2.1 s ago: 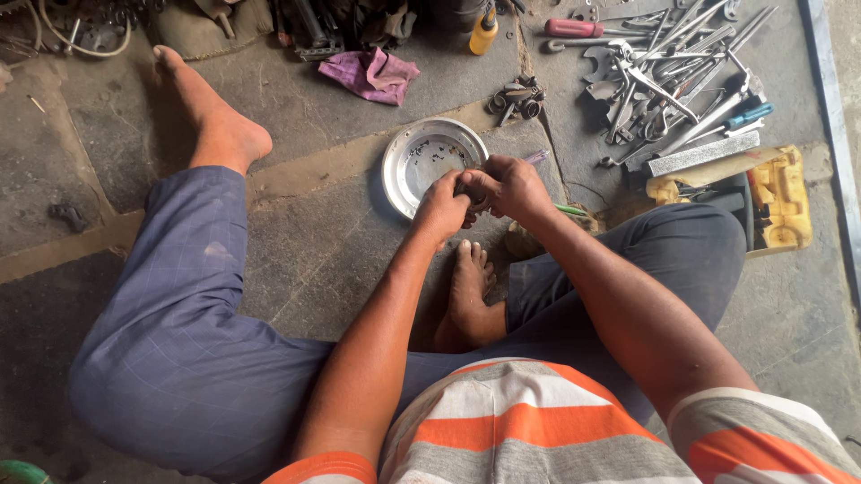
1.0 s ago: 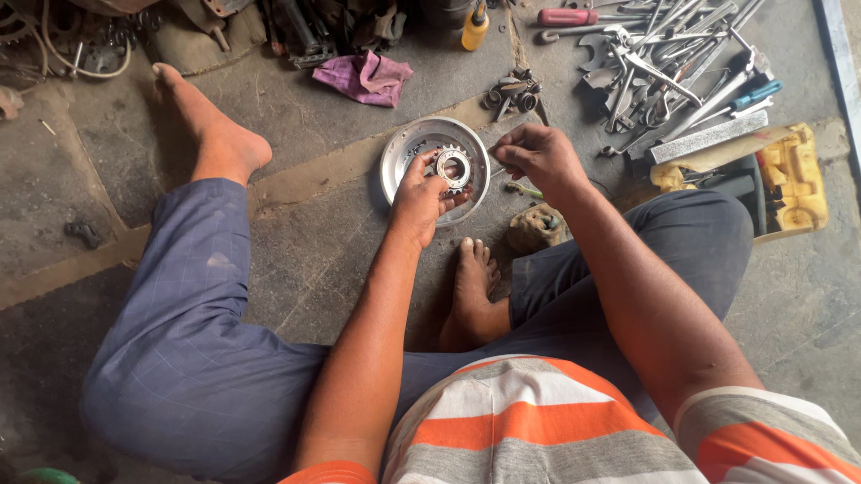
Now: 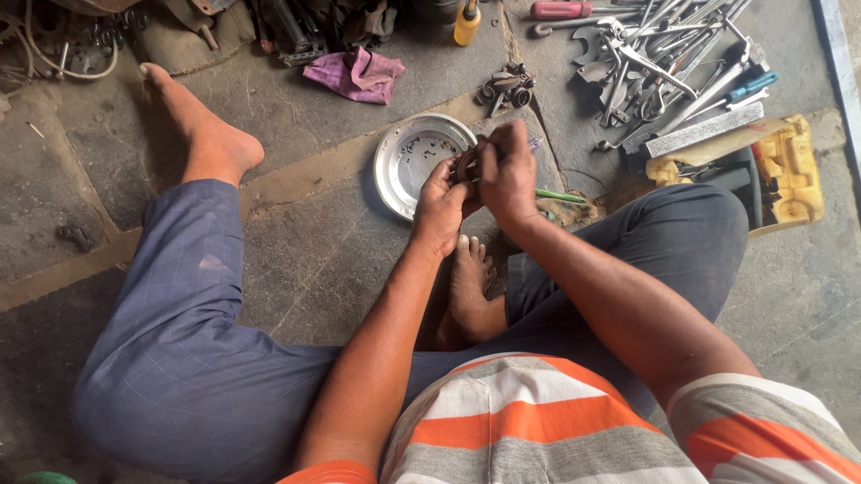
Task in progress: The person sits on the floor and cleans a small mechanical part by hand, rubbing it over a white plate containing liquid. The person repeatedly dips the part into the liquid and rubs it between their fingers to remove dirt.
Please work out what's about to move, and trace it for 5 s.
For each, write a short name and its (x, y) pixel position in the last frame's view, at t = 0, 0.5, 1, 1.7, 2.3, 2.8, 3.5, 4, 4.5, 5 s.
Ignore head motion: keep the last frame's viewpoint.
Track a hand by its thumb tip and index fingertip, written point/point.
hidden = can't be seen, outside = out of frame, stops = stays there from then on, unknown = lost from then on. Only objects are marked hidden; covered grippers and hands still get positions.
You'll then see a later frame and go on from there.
small toothed metal sprocket: (465, 169) (461, 174) (459, 179) (460, 190) (459, 187) (442, 187) (442, 175) (457, 180) (444, 183) (448, 183)
left hand: (472, 183)/(472, 156) (460, 180)/(459, 163) (458, 178)/(463, 161) (453, 193)/(463, 175) (451, 183)/(452, 165) (408, 146)/(451, 143) (389, 143)/(452, 130) (441, 152)/(473, 141) (424, 156)/(454, 142) (414, 147)/(444, 161)
right hand: (485, 145)/(494, 141) (474, 165)/(481, 155) (466, 167)/(475, 154) (461, 177)/(471, 164) (461, 172)/(462, 166) (450, 178)/(450, 181) (445, 203)/(447, 182) (456, 170)/(464, 167) (484, 153)/(489, 138) (483, 152)/(487, 143)

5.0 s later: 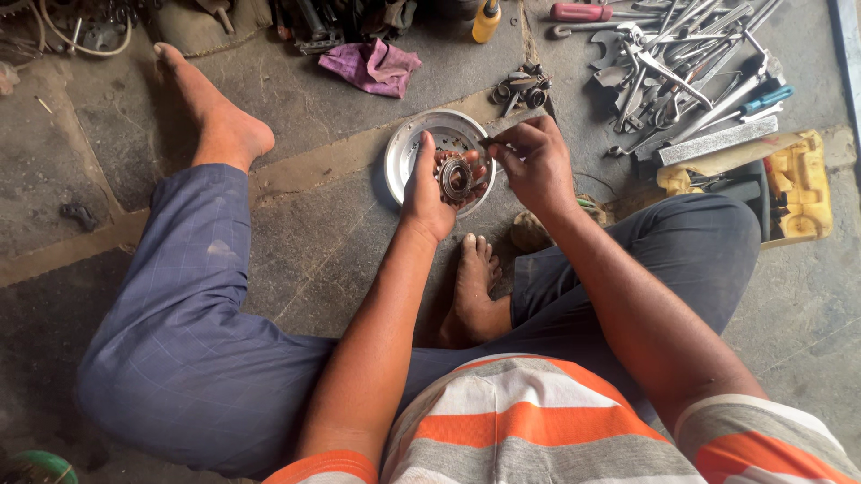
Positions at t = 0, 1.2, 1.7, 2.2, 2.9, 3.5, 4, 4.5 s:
small toothed metal sprocket: (456, 177) (472, 178) (465, 182) (465, 185) (474, 167) (468, 167) (469, 176) (443, 151)
left hand: (423, 140)/(453, 155) (471, 178)/(481, 144) (465, 175)/(473, 142) (468, 178)/(476, 143) (473, 174)/(476, 142) (471, 177)/(465, 151) (472, 179)/(469, 161) (424, 144)/(430, 133)
right hand: (493, 148)/(497, 138) (489, 171)/(478, 165) (488, 193)/(468, 181) (483, 183)/(471, 174) (482, 161)/(480, 153) (481, 168)/(486, 154) (480, 173)/(474, 170) (499, 138)/(499, 124)

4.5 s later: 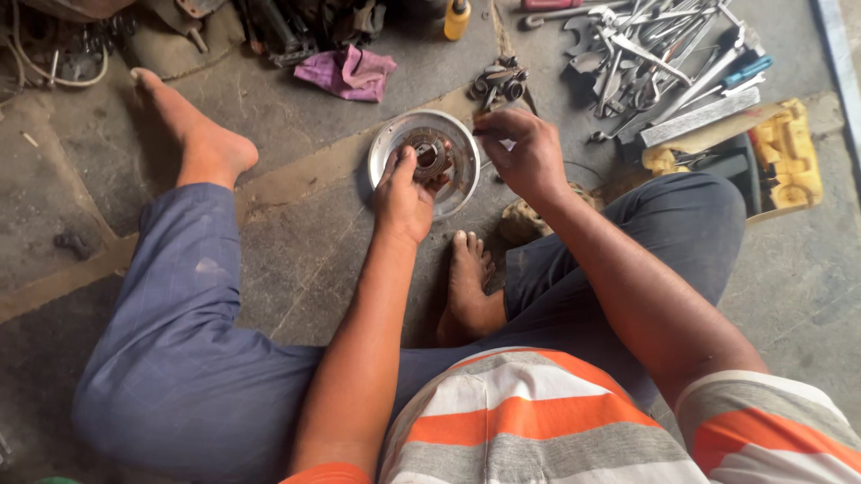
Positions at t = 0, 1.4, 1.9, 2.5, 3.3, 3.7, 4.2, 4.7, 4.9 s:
small toothed metal sprocket: (426, 155) (455, 167) (454, 169) (443, 165) (444, 173) (449, 181) (445, 180) (452, 176) (451, 175)
small dark scrap of sandpaper: (479, 132) (468, 143) (470, 146) (465, 161) (460, 167) (462, 163) (463, 159) (465, 154) hidden
left hand: (407, 149)/(413, 138) (449, 164)/(451, 145) (448, 167)/(449, 148) (437, 159)/(430, 141) (443, 172)/(440, 140) (446, 181)/(450, 153) (443, 171)/(435, 157) (447, 175)/(450, 159) (445, 174)/(447, 157)
right hand: (479, 139)/(479, 125) (473, 143)/(480, 139) (474, 148)/(479, 140) (470, 153)/(474, 150) (463, 170)/(468, 160) (465, 161)/(467, 156) (466, 168)/(469, 162) (468, 151)/(472, 148) (477, 142)/(473, 139)

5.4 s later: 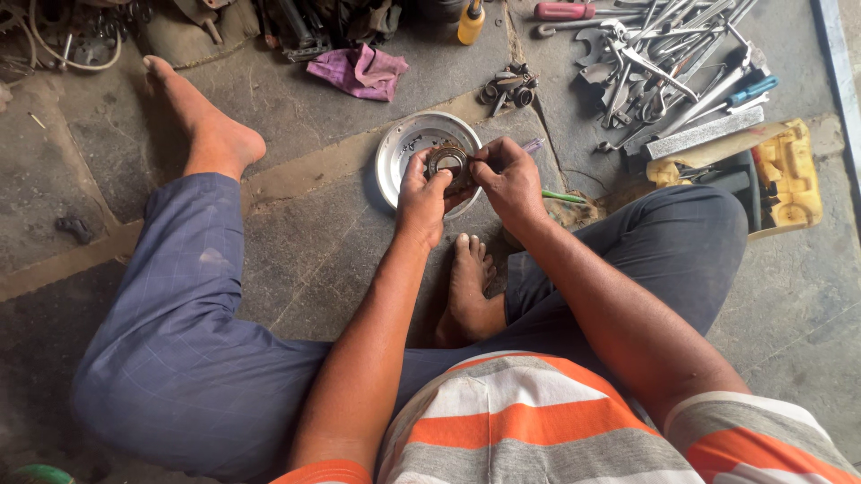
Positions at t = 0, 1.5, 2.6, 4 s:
small toothed metal sprocket: (449, 168) (454, 198) (454, 175) (443, 175)
small dark scrap of sandpaper: hidden hidden (476, 163) (496, 151)
left hand: (450, 171)/(443, 148) (453, 194)/(465, 181) (449, 171)/(447, 153) (443, 179)/(436, 163)
right hand: (474, 163)/(481, 158) (467, 184)/(465, 176) (479, 166)/(481, 161) (493, 141)/(492, 137)

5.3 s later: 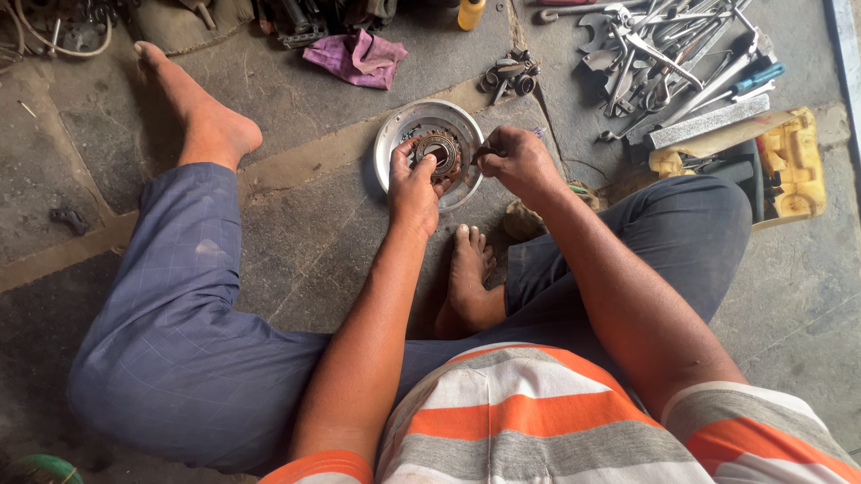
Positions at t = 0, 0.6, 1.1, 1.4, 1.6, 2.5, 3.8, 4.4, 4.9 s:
small toothed metal sprocket: (436, 156) (444, 159) (445, 166) (442, 167) (448, 177) (437, 165) (443, 156) (446, 157) (459, 181)
left hand: (432, 157)/(420, 140) (439, 161)/(428, 143) (444, 168)/(436, 141) (438, 166)/(440, 146) (444, 174)/(449, 154) (434, 162)/(426, 147) (438, 151)/(441, 143) (444, 155)/(441, 143) (453, 176)/(462, 161)
right hand: (479, 159)/(482, 154) (468, 156)/(474, 150) (468, 153)/(469, 146) (464, 159)/(463, 151) (462, 163)/(460, 155) (461, 160)/(464, 152) (468, 152)/(472, 143) (473, 151)/(480, 148) (471, 159)/(469, 151)

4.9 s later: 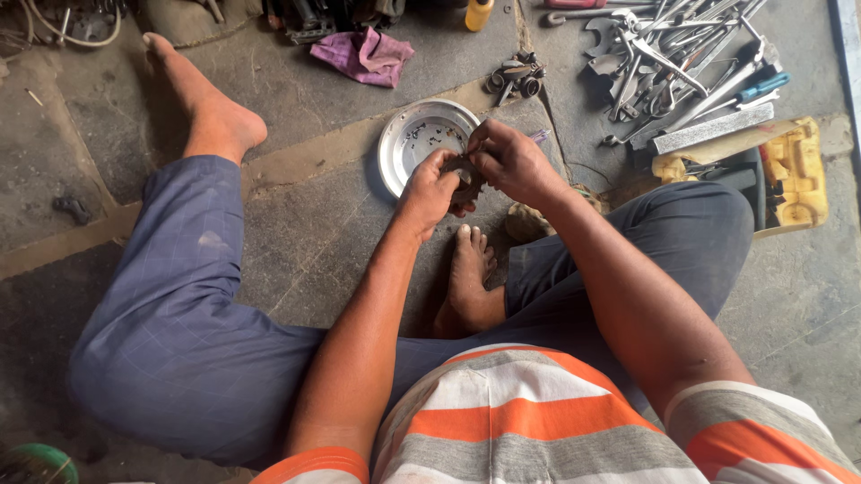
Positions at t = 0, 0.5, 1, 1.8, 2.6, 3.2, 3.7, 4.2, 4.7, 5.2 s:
small toothed metal sprocket: (461, 180) (443, 155) (449, 166) (458, 137) (452, 171) (443, 150) (455, 169) (441, 156) (451, 146) (459, 172)
left hand: (456, 176)/(465, 161) (440, 155)/(433, 142) (444, 161)/(447, 147) (450, 131)/(450, 125) (449, 168)/(457, 157) (437, 150)/(436, 133) (452, 173)/(460, 158) (438, 153)/(435, 138) (450, 142)/(454, 133) (456, 170)/(463, 158)
right hand: (475, 159)/(473, 150) (467, 153)/(474, 149) (470, 155)/(471, 148) (480, 126)/(486, 121) (464, 155)/(459, 147) (469, 143)/(472, 137) (462, 154)/(461, 152) (472, 142)/(470, 134) (478, 141)/(481, 134) (471, 155)/(469, 147)

